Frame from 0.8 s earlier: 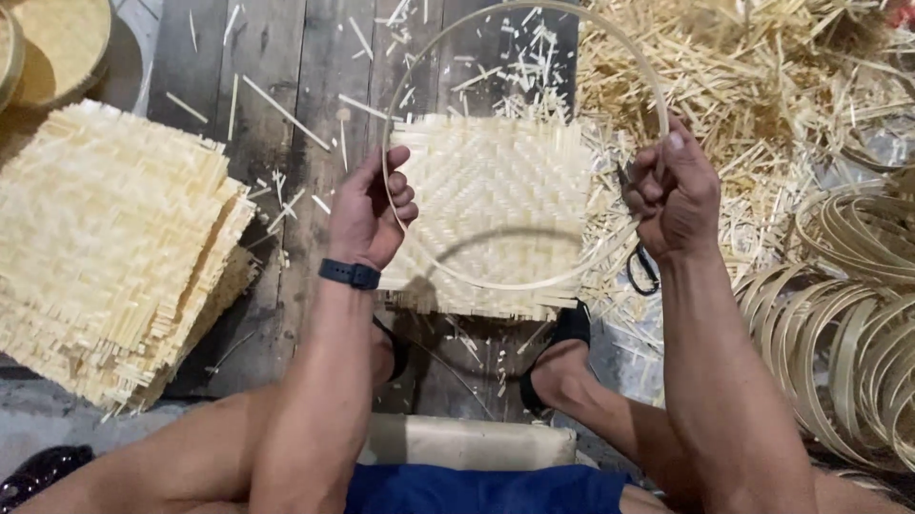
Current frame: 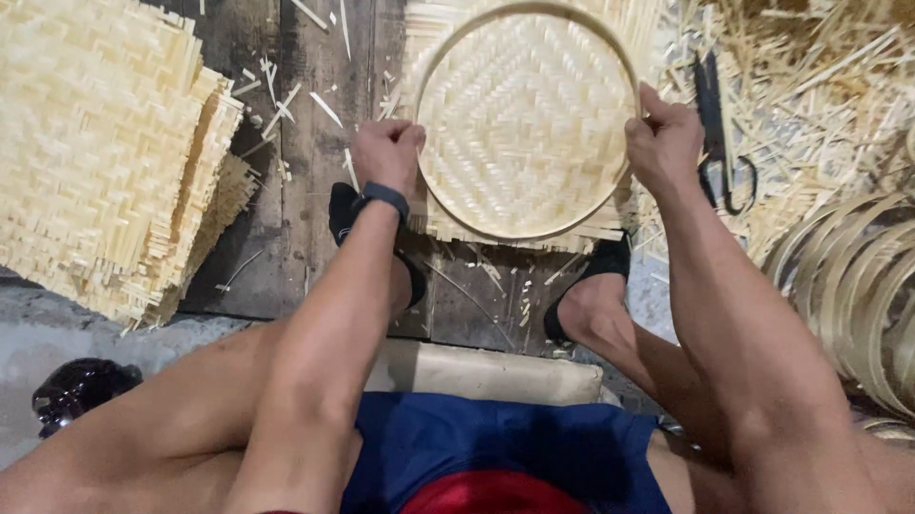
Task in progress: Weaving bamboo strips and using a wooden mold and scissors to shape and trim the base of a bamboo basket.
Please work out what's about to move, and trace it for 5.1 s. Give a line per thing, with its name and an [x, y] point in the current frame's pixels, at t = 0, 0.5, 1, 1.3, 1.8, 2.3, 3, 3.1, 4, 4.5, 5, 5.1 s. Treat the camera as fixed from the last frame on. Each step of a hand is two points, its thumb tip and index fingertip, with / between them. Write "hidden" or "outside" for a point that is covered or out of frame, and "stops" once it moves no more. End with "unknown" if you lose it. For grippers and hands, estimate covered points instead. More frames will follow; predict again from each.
bamboo hoop: [528, 121] [526, 132] [528, 134] [530, 135] [541, 101] [532, 112] [518, 157] [517, 160] [506, 135] [492, 180] hidden hidden
woven bamboo mat: [526, 117] [526, 117] [526, 117] [526, 117] [526, 117] [521, 146] [511, 170] [510, 172] [499, 127] [483, 177] [508, 175] [498, 180]
left hand: [413, 125]/[406, 121] [421, 136]/[409, 126] [422, 140]/[411, 123] [418, 138]/[411, 122] [560, 2]/outside [539, 4]/[526, 4] [524, 32]/[495, 57] [518, 19]/[497, 31] [397, 91]/[377, 83] [379, 125]/[398, 135] [393, 108]/[401, 101] [417, 103]/[403, 103]
right hand: [636, 120]/[646, 87] [627, 133]/[641, 127] [629, 140]/[642, 140] [631, 142]/[637, 139] [465, 222]/[484, 154] [558, 4]/outside [601, 63]/[594, 93] [605, 64]/[598, 93] [797, 91]/[808, 120] [611, 142]/[572, 158] [655, 156]/[624, 144] [645, 173]/[632, 168]

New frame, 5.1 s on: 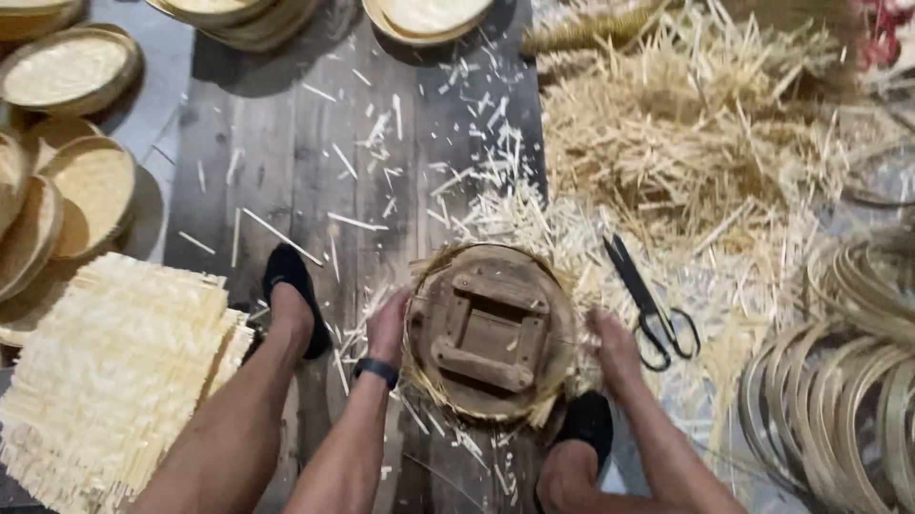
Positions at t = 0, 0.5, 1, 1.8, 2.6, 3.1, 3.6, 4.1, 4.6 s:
woven bamboo mat: [489, 337] [471, 343] [462, 340] [466, 336] [463, 351] stops
round wooden mold: [489, 333] [474, 333] [469, 331] [477, 328] [475, 344] [477, 343] [476, 348] stops
black scissors: [648, 306] [628, 319] [571, 322] [586, 305] [573, 306] [572, 308] [575, 313] stops
left hand: [401, 291]/[395, 291] [513, 300]/[439, 298] [524, 335]/[478, 284] [512, 374]/[510, 302] [477, 382]/[519, 335] [525, 373]/[489, 320] [507, 395]/[492, 333] [471, 396]/[496, 344] [471, 394]/[495, 347]
right hand: [603, 315]/[596, 311] [633, 361]/[660, 340] [575, 357]/[613, 348] [610, 325]/[629, 322] [599, 336]/[614, 336] [585, 332]/[611, 333] [606, 334]/[613, 334] [598, 343]/[608, 336] [601, 344]/[612, 340]

